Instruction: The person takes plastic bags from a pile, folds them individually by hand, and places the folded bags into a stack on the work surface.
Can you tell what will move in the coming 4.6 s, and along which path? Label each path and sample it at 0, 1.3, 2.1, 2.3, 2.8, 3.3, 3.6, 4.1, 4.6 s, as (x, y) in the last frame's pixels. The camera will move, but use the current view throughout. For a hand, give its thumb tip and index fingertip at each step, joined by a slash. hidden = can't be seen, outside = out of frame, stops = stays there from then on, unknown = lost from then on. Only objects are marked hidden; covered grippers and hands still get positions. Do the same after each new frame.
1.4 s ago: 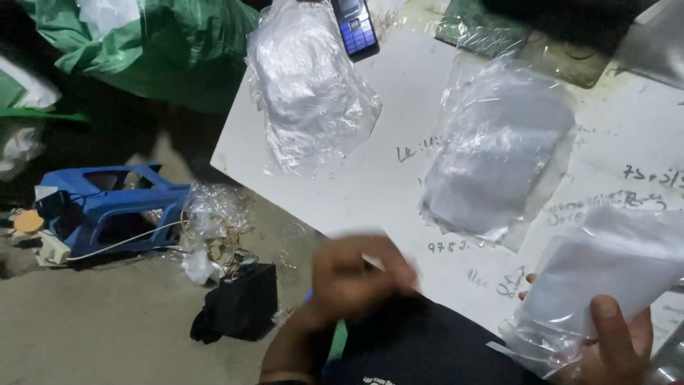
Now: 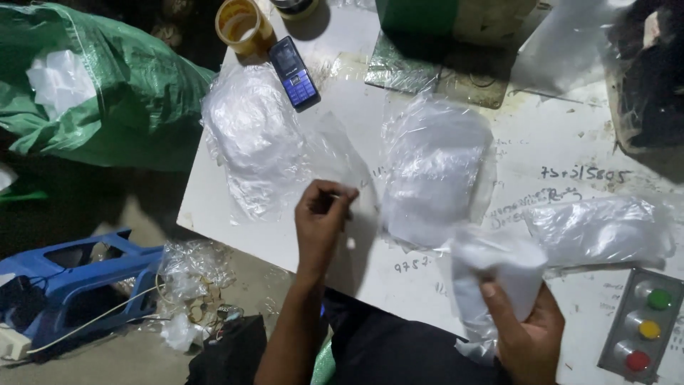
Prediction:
folded bundle of white plastic bags: (495, 283) (443, 266) (499, 288) (488, 283) (469, 275) (463, 297) (461, 300) (472, 298) (500, 268)
single clear plastic bag: (340, 171) (447, 270) (499, 288) (488, 283) (469, 275) (463, 297) (461, 300) (472, 298) (500, 268)
left hand: (356, 196)/(350, 195) (515, 333)/(501, 318) (499, 262)/(520, 238) (490, 261)/(490, 250) (466, 261)/(468, 252) (467, 275)/(464, 261) (459, 274)/(457, 267) (468, 281)/(461, 275) (506, 307)/(499, 306)
right hand: (487, 288)/(495, 273) (471, 323)/(473, 303) (513, 291)/(553, 266) (466, 326)/(478, 294) (463, 320)/(471, 285) (481, 295)/(479, 271) (478, 292)/(476, 277) (483, 286)/(487, 280) outside

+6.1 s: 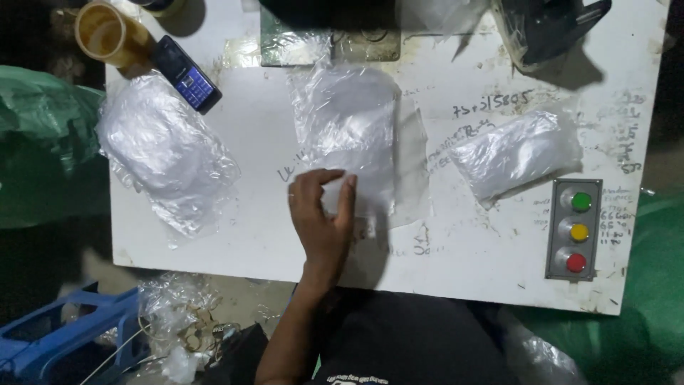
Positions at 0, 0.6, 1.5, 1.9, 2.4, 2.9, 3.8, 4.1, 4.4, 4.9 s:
stack of white plastic bags: (351, 139) (362, 140) (407, 286) (402, 239) (436, 225) (447, 237) (383, 240) (425, 223) (398, 226) (403, 226)
single clear plastic bag: hidden hidden hidden hidden hidden (186, 162) (322, 201) (358, 215) (374, 228) (383, 219)
left hand: (352, 177)/(340, 176) (374, 147)/(314, 120) (383, 269)/(369, 294) (387, 250)/(387, 221) (209, 184)/(196, 190) (193, 156)/(196, 167) (355, 227)/(344, 226) (340, 203)/(342, 208) (373, 217)/(382, 223) (355, 204)/(363, 216)
right hand: (556, 241)/(589, 231) (383, 209)/(400, 164) (414, 326)/(409, 270) (398, 262)/(419, 218) (411, 241)/(425, 211) (421, 244)/(437, 211) (385, 251)/(387, 230) (415, 232)/(426, 216) (397, 240)/(406, 222) (405, 231)/(414, 215)

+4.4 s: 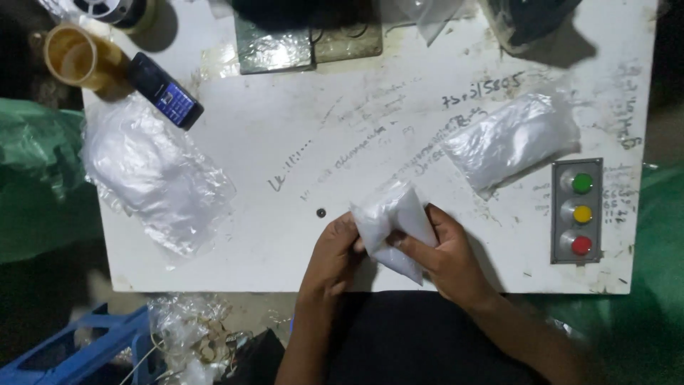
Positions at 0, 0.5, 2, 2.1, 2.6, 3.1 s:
stack of white plastic bags: (393, 225) (401, 224) (406, 202) (403, 206) (395, 205) (405, 260)
single clear plastic bag: (369, 230) (376, 221) (406, 202) (403, 206) (396, 203) (405, 260)
left hand: (366, 218)/(376, 223) (346, 209)/(355, 220) (399, 222)/(396, 210) (402, 226)/(402, 202) (383, 200)/(386, 174) (396, 232)/(389, 226)
right hand: (392, 241)/(400, 221) (400, 231)/(408, 214) (443, 199)/(437, 183) (427, 210)/(428, 191) (393, 244)/(396, 197) (413, 234)/(413, 222)

